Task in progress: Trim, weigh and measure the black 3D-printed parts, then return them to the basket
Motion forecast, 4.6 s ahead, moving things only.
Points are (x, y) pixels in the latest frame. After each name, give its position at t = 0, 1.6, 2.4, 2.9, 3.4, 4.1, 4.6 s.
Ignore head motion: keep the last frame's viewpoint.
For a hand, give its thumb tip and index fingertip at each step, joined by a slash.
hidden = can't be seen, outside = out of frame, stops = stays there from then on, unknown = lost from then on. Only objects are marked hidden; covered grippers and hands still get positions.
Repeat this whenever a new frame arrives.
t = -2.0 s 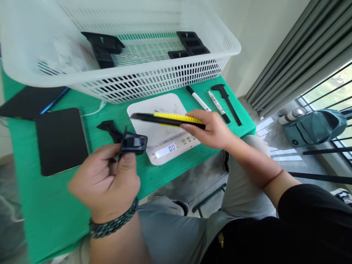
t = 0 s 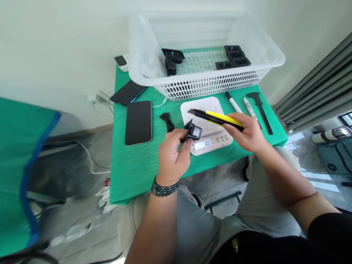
black 3D-printed part: (193, 131) (188, 130) (168, 128) (191, 121) (200, 123) stops
yellow and black utility knife: (217, 118) (215, 135) (231, 103) (239, 104) (245, 104) (244, 108) (244, 108)
left hand: (192, 137)/(193, 136) (195, 144)/(190, 136) (179, 140)/(174, 137) (192, 136)/(194, 134) (192, 136)/(198, 126) (193, 135)/(194, 125) (192, 135)/(194, 125)
right hand: (223, 127)/(222, 125) (219, 138)/(217, 136) (230, 115)/(227, 105) unknown

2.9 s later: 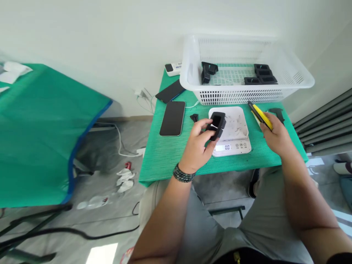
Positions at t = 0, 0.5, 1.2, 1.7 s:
black 3D-printed part: (217, 125) (224, 127) stops
left hand: (216, 138)/(217, 136) (214, 137)/(221, 130) (215, 137)/(218, 129) (214, 137)/(218, 129)

